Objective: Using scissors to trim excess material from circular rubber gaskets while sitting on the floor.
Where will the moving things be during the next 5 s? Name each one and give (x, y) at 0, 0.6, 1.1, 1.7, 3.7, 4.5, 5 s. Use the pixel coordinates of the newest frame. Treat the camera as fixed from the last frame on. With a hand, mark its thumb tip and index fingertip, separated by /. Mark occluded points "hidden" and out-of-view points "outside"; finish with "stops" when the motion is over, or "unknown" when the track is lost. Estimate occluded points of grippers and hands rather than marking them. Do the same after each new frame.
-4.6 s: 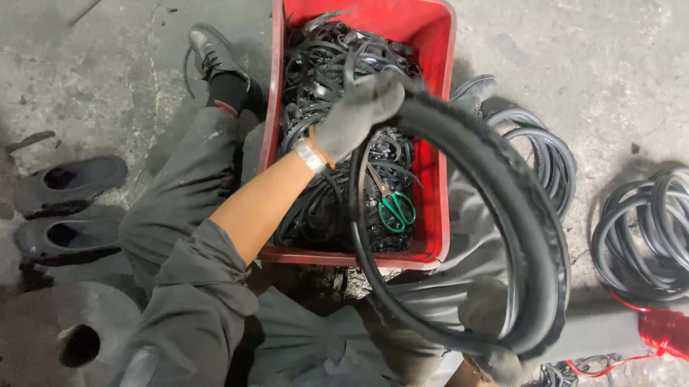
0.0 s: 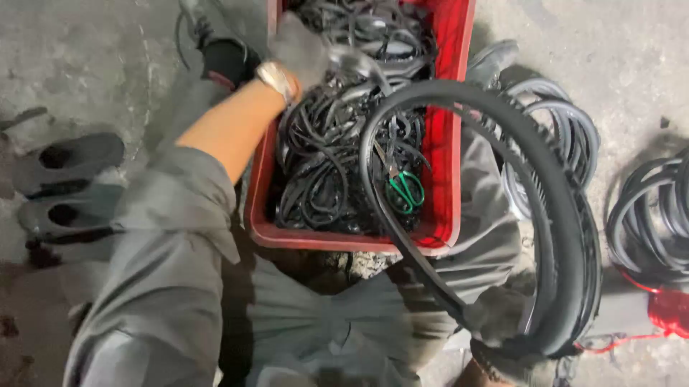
black rubber ring gaskets: hidden hidden (529, 244) (457, 208) hidden (463, 158) (445, 158)
wide rubber trim strip: (355, 62) (362, 79) (364, 79) (348, 67) stops

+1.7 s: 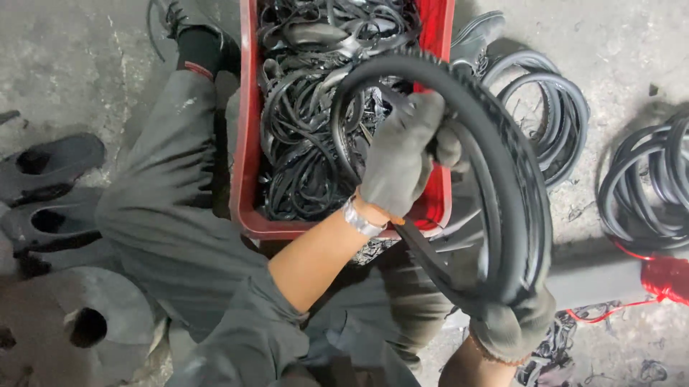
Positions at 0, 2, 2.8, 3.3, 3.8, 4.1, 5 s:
black rubber ring gaskets: (452, 183) hidden (458, 127) (438, 127) (430, 120) (368, 112) hidden
green-handled scissors: (398, 160) (398, 160) (398, 160) (398, 160) (398, 160) (398, 160) (355, 190)
left hand: (432, 101)/(449, 120) (384, 140)/(393, 113) (404, 204)/(386, 196) (324, 109)/(324, 116) unknown

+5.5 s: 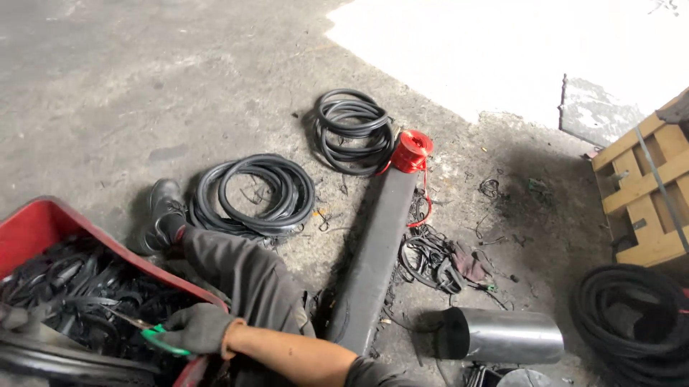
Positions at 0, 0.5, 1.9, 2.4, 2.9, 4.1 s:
black rubber ring gaskets: hidden (88, 355) hidden hidden hidden outside
green-handled scissors: (151, 331) (140, 337) hidden hidden hidden (189, 344)
right hand: (156, 342)/(169, 338) (147, 353)/(151, 341) unknown

